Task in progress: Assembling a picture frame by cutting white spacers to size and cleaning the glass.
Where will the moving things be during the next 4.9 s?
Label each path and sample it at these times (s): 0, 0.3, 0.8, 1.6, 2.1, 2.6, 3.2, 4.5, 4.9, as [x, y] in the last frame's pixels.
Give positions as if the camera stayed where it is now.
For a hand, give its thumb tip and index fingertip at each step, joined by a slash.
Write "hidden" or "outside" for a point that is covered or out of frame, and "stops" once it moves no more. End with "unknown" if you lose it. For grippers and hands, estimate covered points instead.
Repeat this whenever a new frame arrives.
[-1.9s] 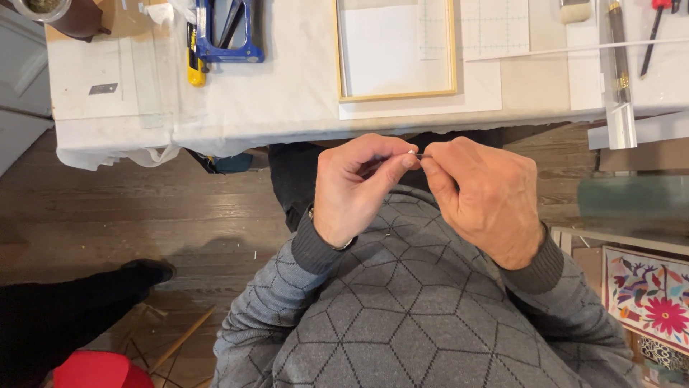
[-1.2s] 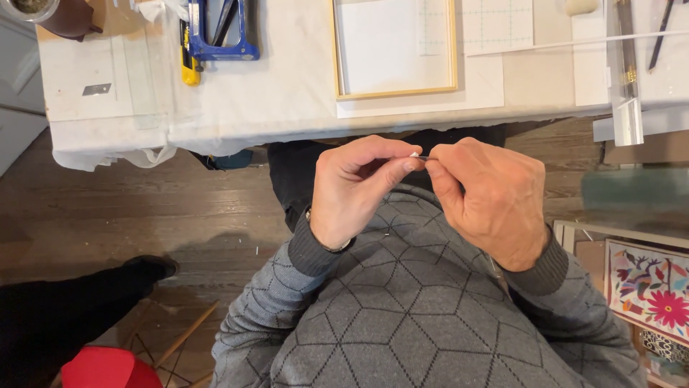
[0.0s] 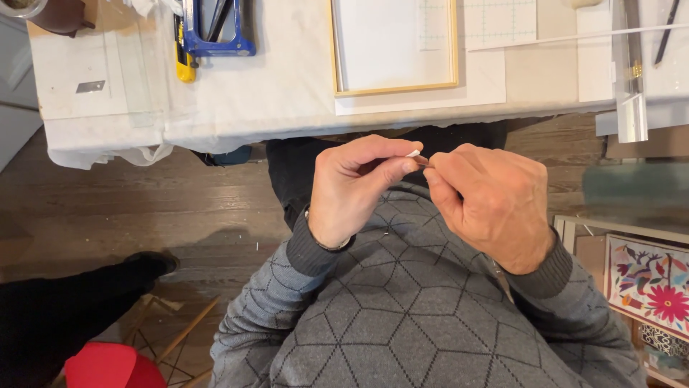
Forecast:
short white spacer strip: [412, 154] [409, 151] [418, 157] [219, 115] [307, 138] [375, 108] [413, 78] [379, 107] [380, 107]
black and yellow utility knife: [426, 164] [472, 172] [460, 175] [601, 212] outside outside stops
left hand: [409, 164]/[416, 144] [410, 163]/[416, 141] [417, 166]/[419, 144] [148, 82]/[127, 58] [245, 90]/[241, 80] [305, 87]/[303, 81] [325, 105]/[305, 78] [335, 118]/[332, 100] [338, 117]/[334, 98]
right hand: [429, 166]/[442, 172] [430, 169]/[437, 155] [428, 157]/[426, 156] [581, 213]/[603, 219] outside [439, 101]/[439, 68] [477, 66]/[465, 58] [441, 93]/[430, 86] [440, 95]/[430, 87]

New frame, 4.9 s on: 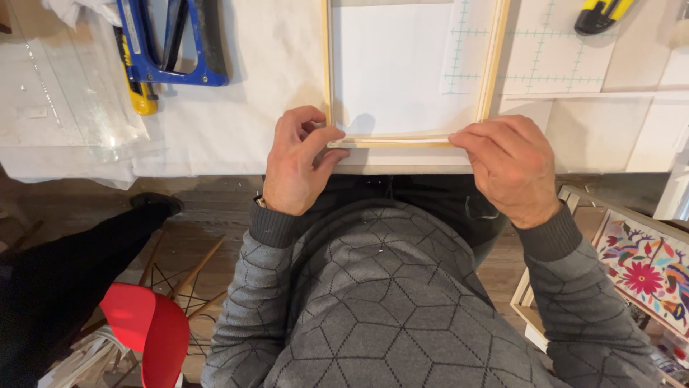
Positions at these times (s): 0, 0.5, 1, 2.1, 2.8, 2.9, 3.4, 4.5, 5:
short white spacer strip: [394, 140] [425, 140] [361, 143] [419, 144] [419, 144] [419, 144] hidden hidden hidden
left hand: [342, 154]/[339, 134] [403, 158]/[403, 142] [461, 150]/[469, 137] [419, 141]/[420, 112] [332, 119]/[316, 86] [334, 113]/[319, 80] outside outside outside
right hand: [469, 143]/[459, 137] [480, 158]/[488, 123] [475, 153]/[479, 128] [502, 161]/[523, 104] [485, 134]/[505, 120] [486, 123]/[503, 114] outside unknown

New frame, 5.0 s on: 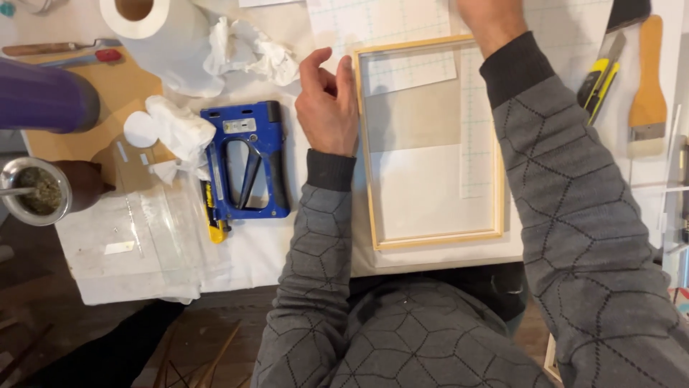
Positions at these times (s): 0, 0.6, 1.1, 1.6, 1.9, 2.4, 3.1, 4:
wooden picture frame with glass: [431, 145] [431, 145] [431, 145] [442, 171] [473, 164] outside outside outside
left hand: [346, 60]/[328, 54] [351, 63]/[348, 74] [368, 221]/[354, 201] [377, 263]/[371, 241] [395, 253]/[391, 226] [415, 245]/[409, 208] [388, 233]/[373, 209] [464, 270]/[460, 218]

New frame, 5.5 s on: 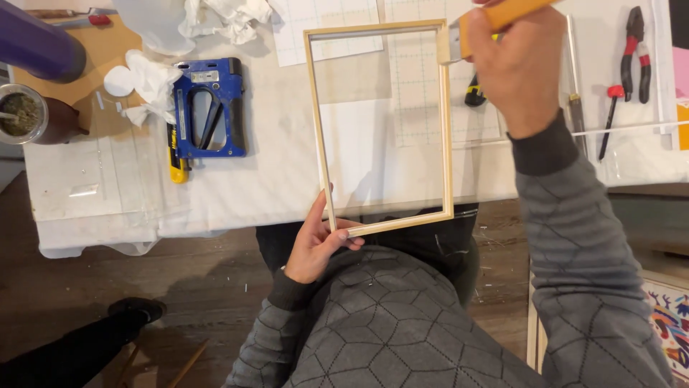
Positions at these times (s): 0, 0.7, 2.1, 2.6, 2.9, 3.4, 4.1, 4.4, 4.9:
wooden picture frame with glass: [381, 129] [399, 134] [396, 131] [393, 133] [398, 136] [389, 142] [378, 141] [389, 143] [402, 149]
flat brush with orange handle: [501, 17] [395, 176] [551, 73] [485, 151] [429, 169] [452, 167] [474, 155] [463, 181] [467, 140]
left hand: [345, 232]/[329, 186] [350, 235]/[338, 188] [339, 238]/[327, 185] [340, 229]/[327, 177] [339, 231]/[329, 177] [333, 233]/[324, 180] [328, 230]/[315, 179] [332, 234]/[323, 182] [334, 241]/[329, 189]
right hand: [479, 15]/[481, 12] [365, 183]/[357, 175] [494, 94]/[477, 83] [451, 161]/[449, 143] [395, 181]/[390, 168] [420, 187]/[406, 173] [446, 174]/[431, 160] [450, 198]/[437, 193] [445, 159]/[431, 153]

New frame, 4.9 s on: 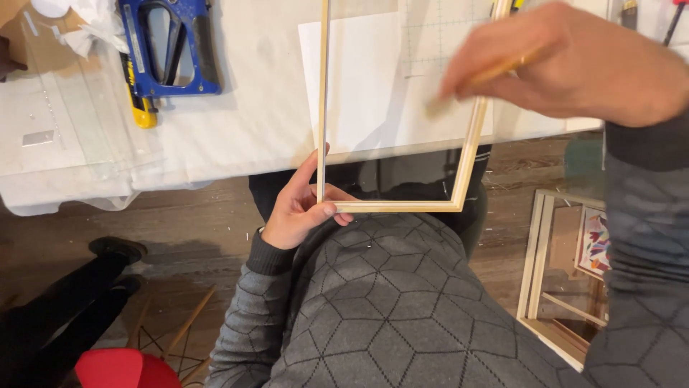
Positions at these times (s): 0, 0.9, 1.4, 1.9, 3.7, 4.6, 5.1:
wooden picture frame with glass: [407, 92] [392, 81] [396, 81] [412, 98] [390, 85] [526, 135] [543, 155]
flat brush with orange handle: [490, 75] [409, 177] [439, 180] [429, 78] hidden [512, 300] [618, 284]
left hand: [331, 204]/[322, 143] [333, 204]/[318, 147] [331, 207]/[317, 148] [339, 211]/[328, 150] [329, 201]/[310, 137] [400, 214]/[410, 151] [412, 221]/[428, 161]
right hand: [465, 100]/[447, 93] [397, 158]/[377, 147] [432, 179]/[378, 169] [393, 80]/[380, 71] [649, 234]/[637, 228] [530, 290]/[520, 288] [617, 289]/[611, 283]

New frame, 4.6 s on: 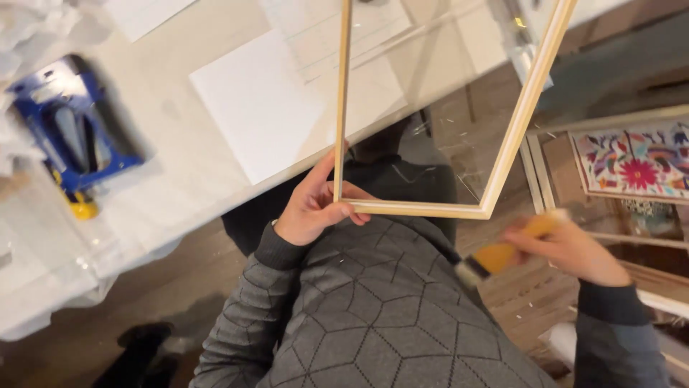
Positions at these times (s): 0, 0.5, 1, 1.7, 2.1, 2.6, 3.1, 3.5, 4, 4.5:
wooden picture frame with glass: [439, 86] [468, 100] [454, 100] [453, 103] [465, 98] [481, 107] [462, 105] [448, 101] [444, 96] [436, 92]
flat brush with orange handle: [506, 250] [597, 201] [546, 227] [630, 141] outside outside [656, 84] [551, 195] [556, 70] [483, 196]
left hand: [348, 204]/[341, 140] [363, 207]/[363, 143] [358, 203]/[355, 136] [346, 221]/[345, 152] [346, 224]/[346, 154] [346, 235]/[350, 166] [349, 234]/[349, 166] [347, 231]/[343, 164] [345, 230]/[341, 164] [341, 229]/[337, 164]
right hand: [520, 234]/[511, 236] [597, 206]/[591, 201] [532, 249]/[520, 221] [610, 162]/[609, 132] [625, 151]/[623, 127] [599, 160]/[592, 133] [637, 88]/[654, 64] [556, 206]/[542, 196] [514, 116]/[529, 81] [487, 197]/[460, 177]

